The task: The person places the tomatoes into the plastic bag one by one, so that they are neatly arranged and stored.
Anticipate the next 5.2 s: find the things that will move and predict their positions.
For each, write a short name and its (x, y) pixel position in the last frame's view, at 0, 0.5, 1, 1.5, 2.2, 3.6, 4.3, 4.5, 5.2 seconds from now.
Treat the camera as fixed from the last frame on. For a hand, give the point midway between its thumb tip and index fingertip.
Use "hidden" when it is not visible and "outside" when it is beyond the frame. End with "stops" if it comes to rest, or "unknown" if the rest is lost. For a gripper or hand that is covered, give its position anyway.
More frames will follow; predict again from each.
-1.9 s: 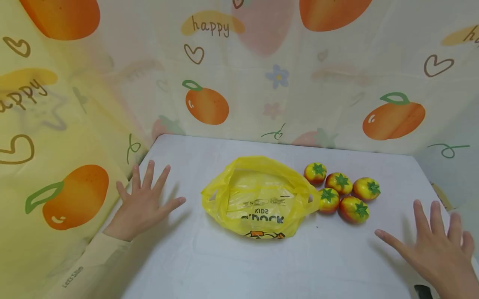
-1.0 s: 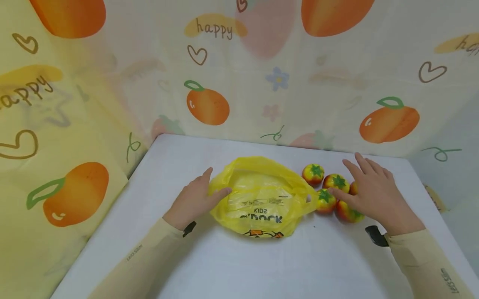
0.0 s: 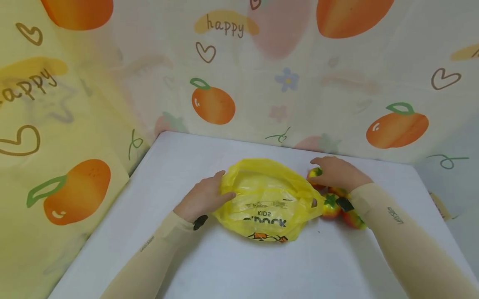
yellow-red tomato: (317, 177) (316, 177) (319, 166) (288, 164) (250, 180) (244, 183) stops
right hand: (303, 172) (305, 176) (305, 167) (277, 164) (240, 180) (234, 183) (235, 182) (235, 182) (265, 181)

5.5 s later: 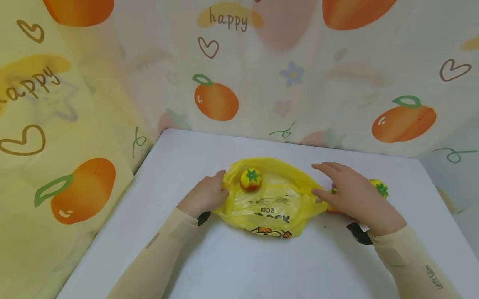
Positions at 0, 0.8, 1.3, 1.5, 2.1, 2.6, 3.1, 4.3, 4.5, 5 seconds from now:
yellow-red tomato: (335, 199) (338, 199) (337, 199) (336, 199) (338, 192) (333, 176) (300, 173) (273, 180) stops
right hand: (307, 180) (324, 196) (321, 198) (320, 199) (325, 191) (321, 175) (290, 171) (264, 179) stops

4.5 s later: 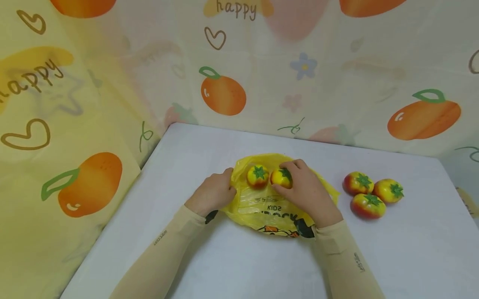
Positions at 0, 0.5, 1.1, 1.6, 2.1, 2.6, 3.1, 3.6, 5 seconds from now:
right hand: (273, 176) (271, 178) (268, 179) (268, 179) (268, 178) (285, 177) (331, 189) (351, 197) (357, 204)

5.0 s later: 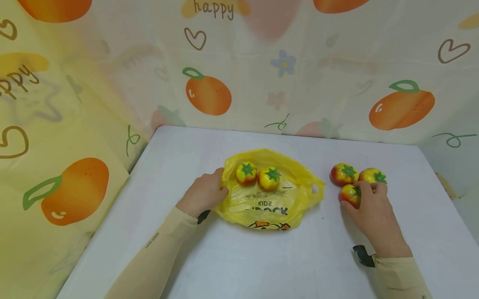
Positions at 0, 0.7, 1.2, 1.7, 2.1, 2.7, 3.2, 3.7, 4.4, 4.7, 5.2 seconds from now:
yellow-red tomato: (352, 196) (350, 195) (342, 184) (331, 170) (311, 164) (292, 165) (288, 169) (288, 172) (288, 177) stops
right hand: (344, 195) (341, 194) (334, 184) (322, 171) (302, 165) (285, 165) (281, 169) (280, 173) (281, 177) stops

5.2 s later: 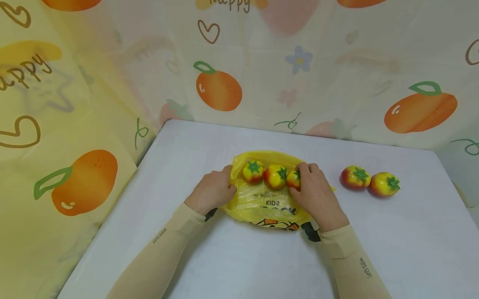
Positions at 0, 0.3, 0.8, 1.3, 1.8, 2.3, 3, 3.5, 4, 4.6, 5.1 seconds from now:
yellow-red tomato: (355, 178) (355, 178) (355, 178) (355, 178) (355, 178) (355, 178) (354, 175) (353, 175) (353, 174) (350, 172) (336, 167)
right hand: (289, 179) (290, 179) (289, 180) (304, 169) (341, 164) (342, 169) (338, 173) (342, 173) (340, 173) (339, 170) (322, 164)

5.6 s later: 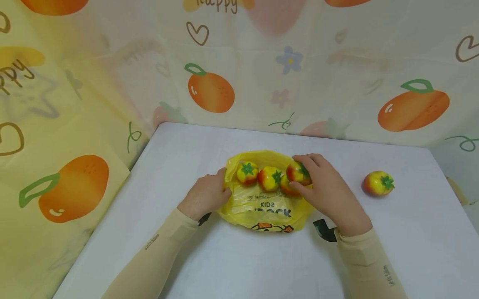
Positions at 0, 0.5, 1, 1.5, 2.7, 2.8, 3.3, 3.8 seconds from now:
yellow-red tomato: (299, 174) (263, 179) (248, 190) (243, 195) stops
right hand: (288, 172) (250, 180) (236, 190) (232, 196) (232, 197) (232, 197) (241, 190) (325, 165)

